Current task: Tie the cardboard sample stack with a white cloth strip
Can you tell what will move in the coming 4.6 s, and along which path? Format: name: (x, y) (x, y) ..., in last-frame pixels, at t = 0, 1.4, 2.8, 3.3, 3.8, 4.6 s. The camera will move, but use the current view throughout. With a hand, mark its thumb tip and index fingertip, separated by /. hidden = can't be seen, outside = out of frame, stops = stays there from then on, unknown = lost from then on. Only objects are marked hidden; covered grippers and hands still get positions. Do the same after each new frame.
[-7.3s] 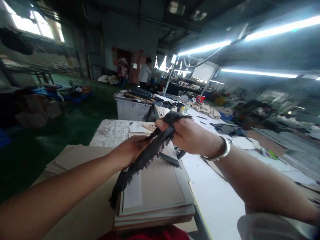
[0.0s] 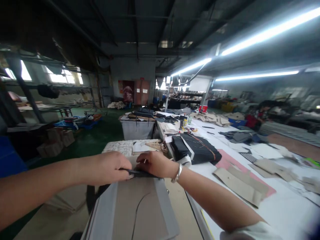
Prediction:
black frayed cloth strip: (139, 173) (105, 186) (103, 192) (113, 175) (117, 178) (114, 171)
left hand: (128, 175)/(119, 182) (112, 161)/(108, 178) (115, 164)/(108, 182) (108, 166)/(101, 190) (115, 164)/(104, 184) (113, 162)/(103, 179)
right hand: (138, 168)/(140, 168) (148, 156)/(148, 171) (110, 189)/(120, 188) (116, 183)/(121, 197) (123, 190)/(129, 200) (119, 181)/(127, 193)

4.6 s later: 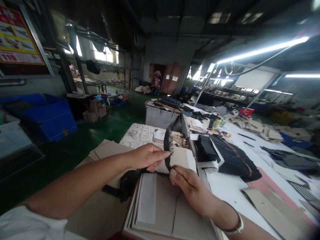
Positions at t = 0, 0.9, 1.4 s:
black frayed cloth strip: (168, 159) (147, 162) (154, 175)
left hand: (174, 151)/(157, 163) (195, 149)/(181, 154) (168, 162)/(163, 167)
right hand: (172, 170)/(176, 184) (162, 159)/(161, 159) (169, 163)/(173, 170)

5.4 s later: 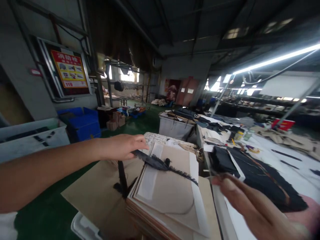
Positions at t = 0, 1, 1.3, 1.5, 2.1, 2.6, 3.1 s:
black frayed cloth strip: (158, 163) (142, 150) (142, 148) (141, 148) (139, 147) (128, 144) (152, 148)
pink thread snips: (212, 177) (164, 148) (152, 141) (149, 141) (146, 153) (145, 147) (158, 151)
left hand: (133, 154)/(148, 150) (143, 141)/(139, 144) (136, 136)/(144, 138) (138, 143)/(141, 140) (140, 136)/(136, 142) (136, 132)/(136, 141) (150, 144)/(148, 156)
right hand: (224, 186)/(212, 181) (147, 146)/(158, 150) (147, 142)/(159, 147) (143, 144)/(155, 148) (150, 148)/(141, 160) (150, 140)/(139, 151) (161, 145)/(151, 156)

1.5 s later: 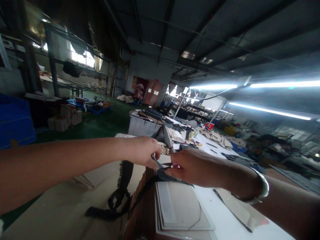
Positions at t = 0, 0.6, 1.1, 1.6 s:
black frayed cloth strip: (162, 173) (160, 172) (151, 173) (175, 171)
pink thread snips: (171, 165) (170, 178) (164, 171) (183, 175)
left hand: (158, 168)/(156, 162) (158, 159)/(152, 165) (164, 160)/(155, 166) (175, 168)/(169, 179)
right hand: (168, 170)/(177, 171) (170, 170)/(169, 189) (166, 161)/(161, 177) (181, 166)/(181, 183)

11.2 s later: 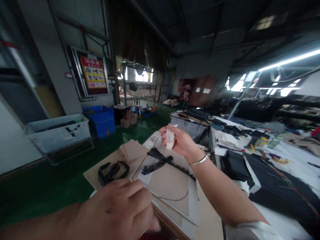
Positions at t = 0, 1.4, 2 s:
white cloth strip: (170, 137) (140, 161) (144, 171)
right hand: (167, 123)/(162, 131) (146, 165)/(145, 162) (149, 188)/(148, 188)

